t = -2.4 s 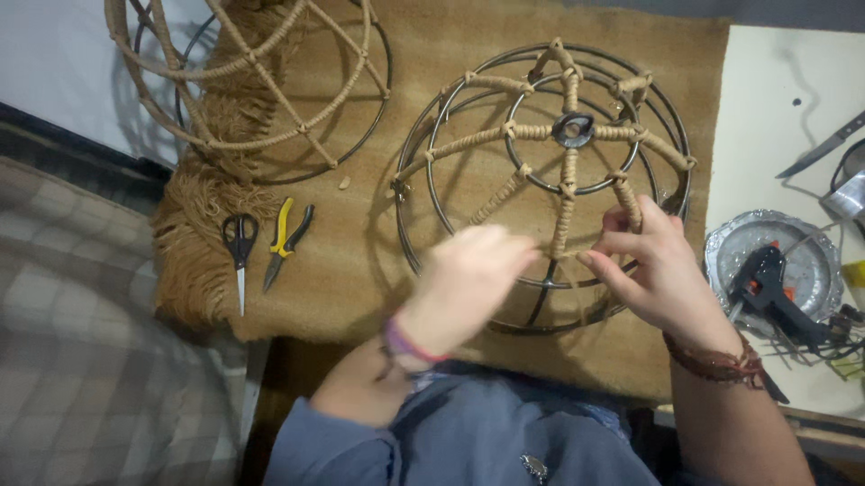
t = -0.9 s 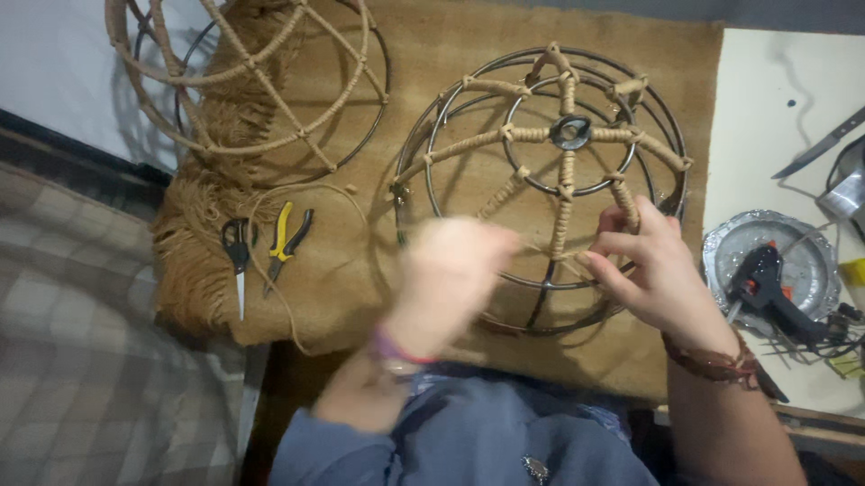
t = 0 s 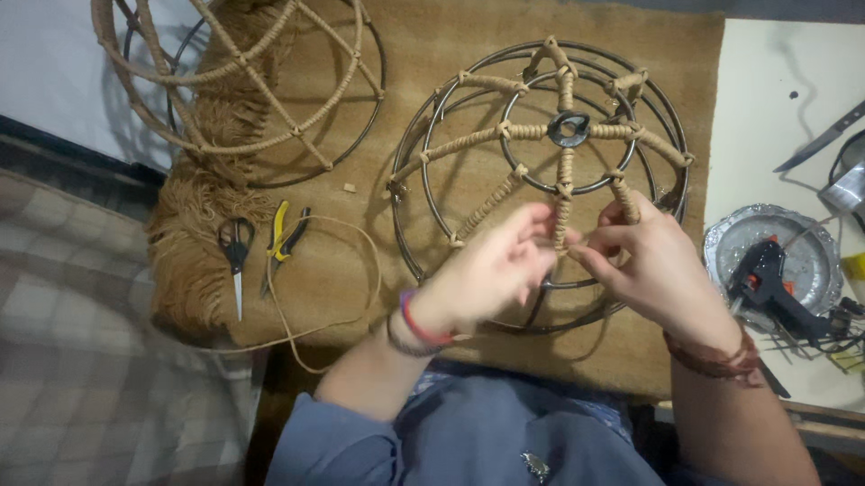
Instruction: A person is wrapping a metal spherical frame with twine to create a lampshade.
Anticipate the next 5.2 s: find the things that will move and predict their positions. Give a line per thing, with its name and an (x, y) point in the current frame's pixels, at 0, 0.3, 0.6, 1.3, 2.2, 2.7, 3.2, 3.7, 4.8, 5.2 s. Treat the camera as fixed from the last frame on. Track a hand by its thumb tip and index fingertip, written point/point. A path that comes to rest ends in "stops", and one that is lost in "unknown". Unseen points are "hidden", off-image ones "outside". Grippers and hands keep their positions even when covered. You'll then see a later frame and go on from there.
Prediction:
long strand of tan twine: (568, 248) (568, 251) (542, 304) (567, 271) (532, 267) (508, 249) (560, 271) (564, 263) (564, 245) (564, 249)
left hand: (552, 269)/(561, 223) (556, 259)/(550, 239) (533, 298)/(516, 303) (622, 321)/(613, 329) (416, 243)/(418, 227) (273, 252)/(285, 236) (526, 268)/(524, 251) (533, 273)/(536, 250) (544, 262)/(553, 213) (544, 271)/(533, 258)
right hand: (574, 253)/(590, 263) (575, 254)/(580, 254) (578, 268)/(585, 258) (589, 285)/(594, 287) (596, 283)/(597, 278) (603, 281)/(600, 290) (586, 258)/(611, 270) (591, 259)/(610, 268) (575, 237)/(611, 267) (590, 254)/(597, 243)

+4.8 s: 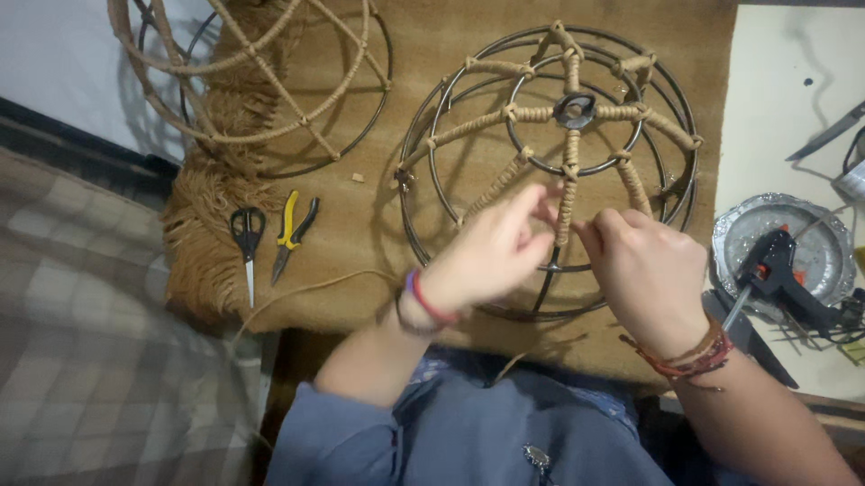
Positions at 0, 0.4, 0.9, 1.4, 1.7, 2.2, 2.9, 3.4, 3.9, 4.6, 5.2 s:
long strand of tan twine: (568, 229) (568, 233) (534, 283) (505, 245) (556, 253) (563, 255) (510, 225) (575, 242) (572, 206) (435, 279) (529, 239)
left hand: (547, 245)/(557, 196) (547, 254)/(537, 241) (553, 362)/(556, 355) (275, 218)/(279, 229) (507, 242)/(520, 237) (524, 244)/(537, 222) (396, 207)/(395, 215) (554, 244)/(573, 207) (551, 267)/(524, 263) (285, 229)/(299, 250) (432, 234)/(441, 226)
right hand: (579, 223)/(615, 252) (594, 239)/(600, 227) (581, 277)/(558, 262) (582, 259)/(598, 269) (583, 261)/(613, 277) (582, 259)/(612, 279) (585, 258)/(610, 280) (598, 245)/(665, 213) (611, 265)/(640, 248) (584, 265)/(599, 269) (590, 267)/(611, 269)

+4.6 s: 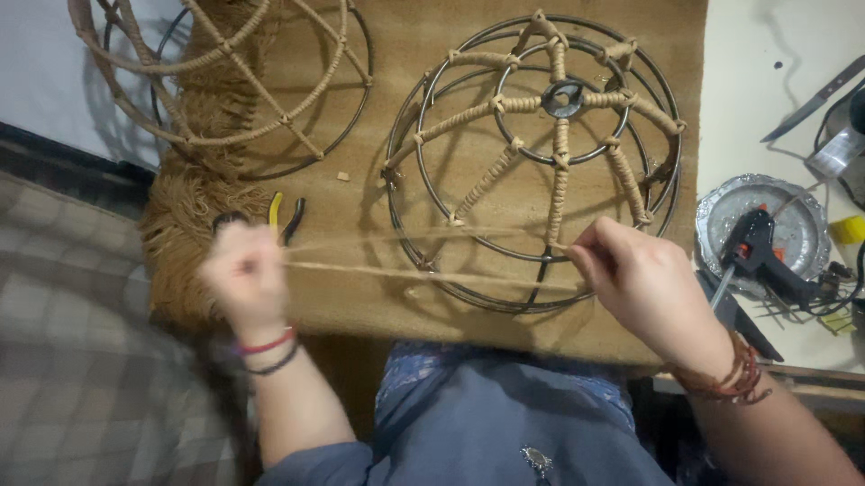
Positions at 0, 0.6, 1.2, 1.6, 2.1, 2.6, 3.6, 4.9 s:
long strand of tan twine: (432, 274) (525, 229) (499, 215) (554, 243) (494, 194) (571, 240) (564, 301) (568, 228)
left hand: (276, 230)/(292, 251) (428, 228)/(437, 220) (399, 213)/(407, 213) (499, 231)/(511, 221) (374, 205)/(371, 204) (548, 241)/(573, 208) (558, 308)/(538, 306) (500, 227)/(510, 206)
right hand: (580, 253)/(595, 256) (586, 255)/(606, 256) (582, 250)/(611, 256) (584, 252)/(615, 257) (594, 254)/(609, 253) (593, 237)/(631, 227) (578, 302)/(558, 286) (596, 255)/(599, 252)

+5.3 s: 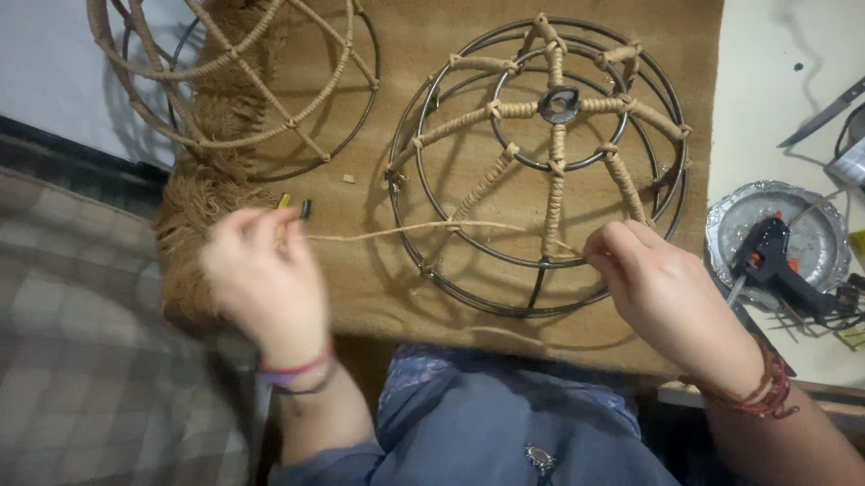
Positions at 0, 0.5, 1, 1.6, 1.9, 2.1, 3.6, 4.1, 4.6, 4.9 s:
long strand of tan twine: (473, 224) (460, 195) (545, 244) (517, 228) (551, 245) (549, 243) (486, 228) (460, 204) (495, 214) (567, 246)
left hand: (309, 223)/(311, 217) (264, 213)/(268, 209) (477, 219)/(476, 212) (434, 207)/(450, 200) (530, 254)/(522, 248) (530, 256)/(531, 239) (393, 231)/(398, 229) (301, 225)/(302, 213) (286, 220)/(290, 202) (524, 238)/(524, 219)
right hand: (598, 259)/(602, 261) (603, 258)/(630, 266) (604, 250)/(633, 259) (576, 238)/(599, 248) (564, 233)/(589, 240) (560, 233)/(580, 236) (577, 296)/(575, 292) (584, 275)/(577, 253) (614, 257)/(609, 259) (592, 260)/(616, 265)

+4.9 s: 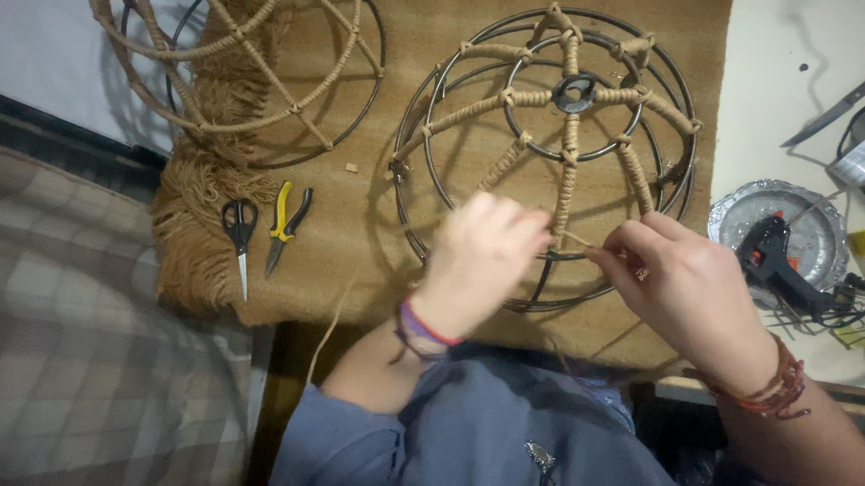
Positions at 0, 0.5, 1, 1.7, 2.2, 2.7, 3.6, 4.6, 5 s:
long strand of tan twine: (573, 240) (556, 243) (554, 234) (577, 201) (519, 230) (584, 218) (585, 212) (505, 218) (565, 259)
left hand: (530, 232)/(531, 213) (511, 220)/(515, 203) (525, 246)/(535, 238) (554, 279)/(534, 259) (476, 358)/(465, 340) (522, 242)/(534, 217) (547, 234)/(540, 205) (417, 221)/(414, 211) (522, 233)/(519, 218)
right hand: (597, 255)/(620, 261) (596, 243)/(630, 256) (589, 224)/(601, 238) (598, 267)/(588, 224) (561, 272)/(539, 278) (558, 269)/(555, 279) (555, 267)/(545, 259) (552, 268)/(545, 264) (555, 208)/(543, 207)

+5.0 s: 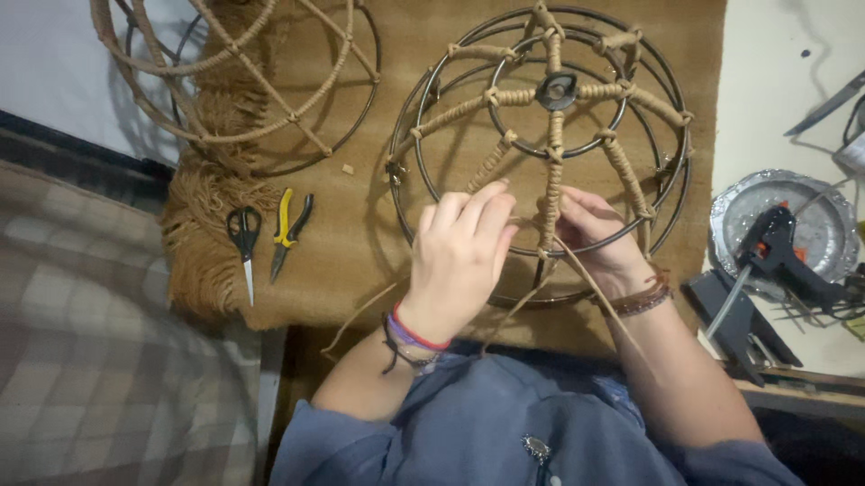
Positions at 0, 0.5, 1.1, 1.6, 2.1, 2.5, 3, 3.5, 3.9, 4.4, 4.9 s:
long strand of tan twine: (565, 250) (461, 211) (582, 244) (608, 255) (552, 267) (561, 263) (563, 270) (547, 267) (580, 250) (590, 246) (603, 260)
left hand: (517, 225)/(514, 209) (323, 202)/(324, 195) (571, 255)/(562, 257) (568, 322)/(547, 321) (548, 271)/(561, 289) (558, 268)/(578, 292) (563, 282)/(577, 294) (559, 281)/(562, 300) (561, 273)/(572, 298) (588, 330)/(559, 301) (568, 285)/(564, 287)
right hand: (556, 200)/(544, 199) (589, 241)/(576, 219) (617, 214)/(594, 231) (649, 214)/(606, 227) (567, 338)/(572, 335) (576, 342)/(572, 343) (579, 348)/(575, 353) (582, 344)/(574, 343) (606, 258)/(582, 259) (570, 252)/(584, 277) (580, 283)/(580, 279)

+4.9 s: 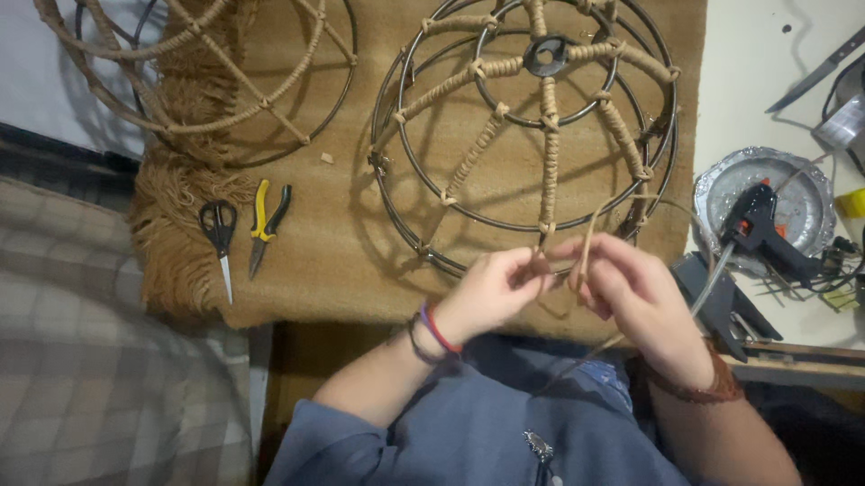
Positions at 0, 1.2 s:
long strand of tan twine: (587, 250) (524, 260)
left hand: (552, 276)/(549, 279) (515, 239)/(523, 232)
right hand: (564, 275)/(564, 270) (585, 259)/(572, 266)

